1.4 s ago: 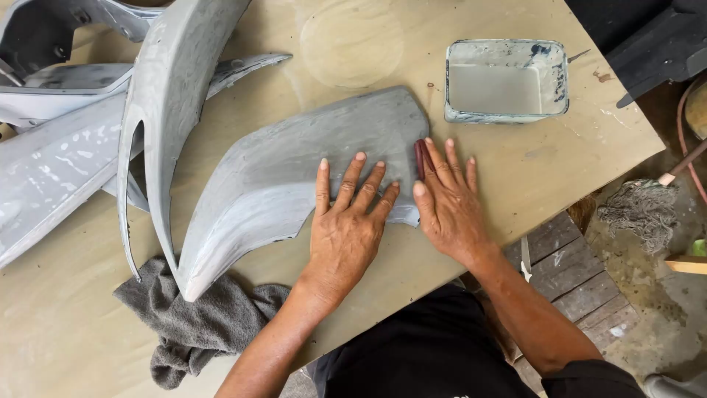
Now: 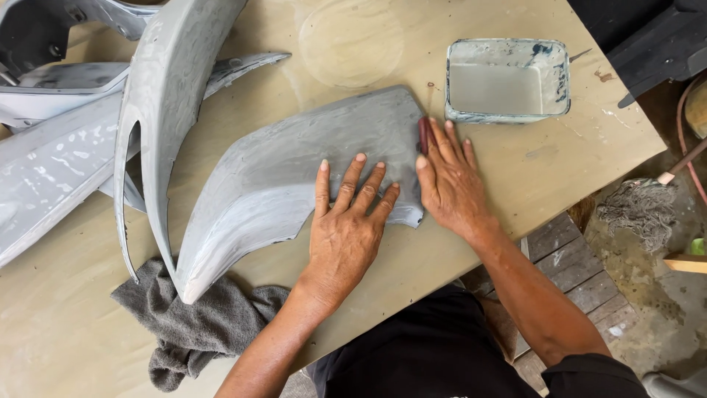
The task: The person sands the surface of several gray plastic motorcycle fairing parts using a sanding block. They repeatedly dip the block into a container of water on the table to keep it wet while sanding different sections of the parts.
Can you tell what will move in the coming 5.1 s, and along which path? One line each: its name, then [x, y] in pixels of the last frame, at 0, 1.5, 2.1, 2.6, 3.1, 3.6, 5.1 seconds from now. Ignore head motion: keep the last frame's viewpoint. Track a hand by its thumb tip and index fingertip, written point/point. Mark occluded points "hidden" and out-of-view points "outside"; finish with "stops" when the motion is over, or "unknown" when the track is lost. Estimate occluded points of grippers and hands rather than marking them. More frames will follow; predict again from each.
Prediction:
dark red sanding block: [424, 135] [417, 150] [424, 143] [425, 147] [419, 157] [415, 164] [413, 167]
right hand: [421, 160]/[423, 129] [416, 177]/[413, 142] [422, 167]/[423, 134] [423, 175]/[424, 139] [416, 187]/[415, 148] [415, 194]/[412, 155] [412, 196]/[410, 160]

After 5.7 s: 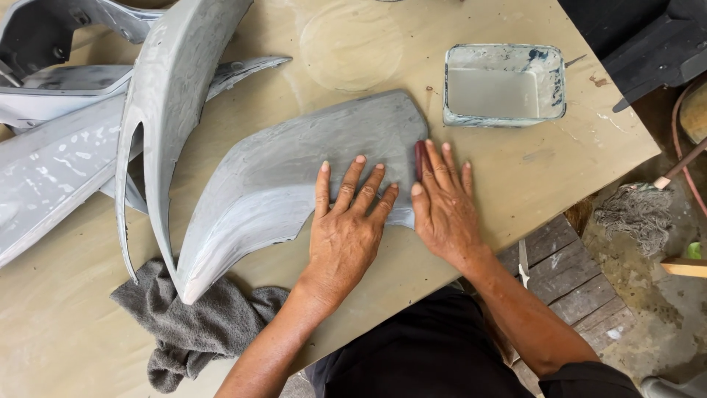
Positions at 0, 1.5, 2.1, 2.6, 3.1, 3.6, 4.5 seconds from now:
left hand: [380, 213]/[393, 188] [378, 214]/[392, 186] [378, 214]/[392, 187] [379, 215]/[394, 187] [379, 213]/[393, 186] [380, 214]/[394, 186] [378, 208]/[380, 176]

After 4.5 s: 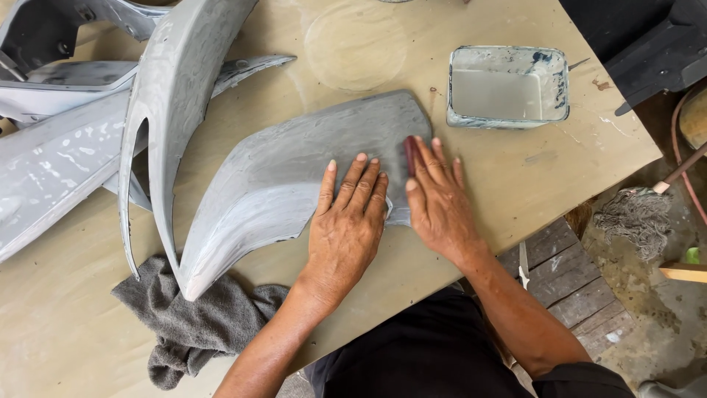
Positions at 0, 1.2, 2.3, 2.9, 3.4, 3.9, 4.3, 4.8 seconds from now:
dark red sanding block: [410, 155] [410, 150] hidden hidden hidden hidden [519, 69] [384, 110]
left hand: [380, 207]/[383, 175] [372, 208]/[376, 171] [496, 107]/[480, 105] [482, 104]/[466, 110] [512, 95]/[502, 81] [507, 90]/[494, 70] [485, 102]/[478, 59] [348, 123]/[330, 84]
right hand: [412, 182]/[409, 145] [411, 174]/[409, 141] [497, 92]/[505, 94] [498, 93]/[506, 92] [511, 100]/[509, 93] [512, 97]/[516, 94] [518, 70]/[530, 80] [374, 139]/[384, 96]

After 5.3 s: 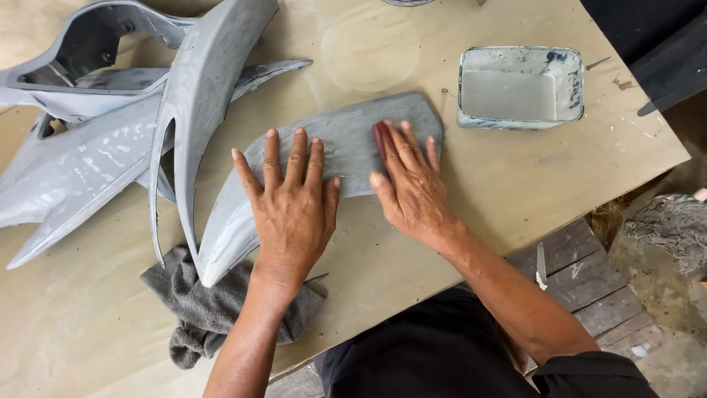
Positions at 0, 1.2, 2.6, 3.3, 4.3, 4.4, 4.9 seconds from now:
dark red sanding block: [381, 140] [389, 125] [369, 126] [359, 142] [388, 120] [375, 127] [390, 112]
left hand: [339, 178]/[315, 141] [343, 180]/[322, 140] [345, 181]/[329, 142] [345, 181]/[330, 143] [344, 177]/[346, 148] stops
right hand: [376, 174]/[381, 131] [389, 148]/[388, 115] [380, 152]/[370, 115] [368, 170]/[357, 138] [387, 142]/[387, 115] [376, 150]/[373, 120] [391, 131]/[392, 111]

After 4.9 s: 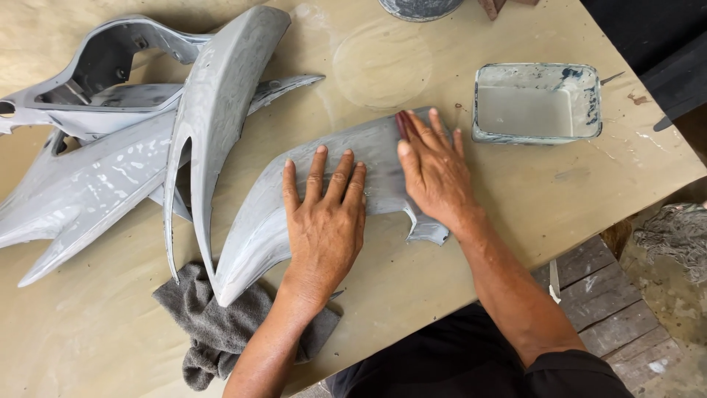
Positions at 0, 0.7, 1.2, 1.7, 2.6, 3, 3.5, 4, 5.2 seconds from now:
dark red sanding block: [403, 126] [409, 124] [403, 126] [376, 145] [396, 127] [406, 125] [396, 128] [392, 149] [413, 134]
left hand: [361, 193]/[361, 164] [361, 195]/[362, 166] [361, 194]/[360, 165] [362, 194]/[361, 162] [361, 193]/[362, 163] [363, 193]/[362, 164] [363, 193]/[364, 163] [364, 194]/[365, 165] [363, 214]/[369, 165]
right hand: [404, 145]/[405, 124] [406, 141]/[411, 120] [403, 143]/[399, 120] [379, 167]/[377, 139] [396, 148]/[397, 124] [404, 146]/[407, 121] [392, 146]/[395, 122] [391, 170]/[391, 142] [411, 154]/[410, 129]

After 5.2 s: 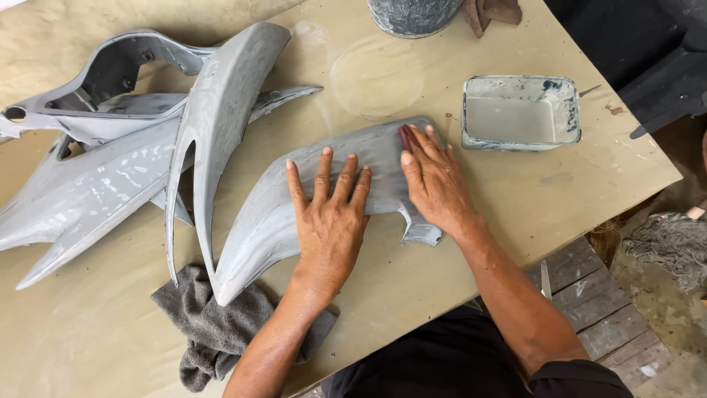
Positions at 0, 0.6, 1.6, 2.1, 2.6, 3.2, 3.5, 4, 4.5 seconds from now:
dark red sanding block: [407, 139] [446, 103] hidden hidden hidden [386, 78] [364, 76] [370, 38] [325, 178]
wide gray fairing panel: [325, 186] [313, 170] [352, 150] [334, 170] [319, 176] [322, 210] [309, 208] [295, 225] [293, 218]
left hand: [361, 217]/[365, 169] [331, 209]/[329, 152] [349, 175]/[363, 131] [327, 204]/[356, 158] [317, 220]/[347, 177] [329, 254]/[348, 212] [323, 262]/[333, 227] [318, 272]/[325, 243] [273, 227]/[251, 198]
right hand: [405, 157]/[404, 134] [467, 115]/[445, 128] [419, 184]/[417, 172] [423, 162]/[419, 151] [408, 115]/[400, 112] [376, 89]/[374, 85] [359, 89]/[360, 79] [365, 51]/[356, 41] [330, 206]/[319, 169]

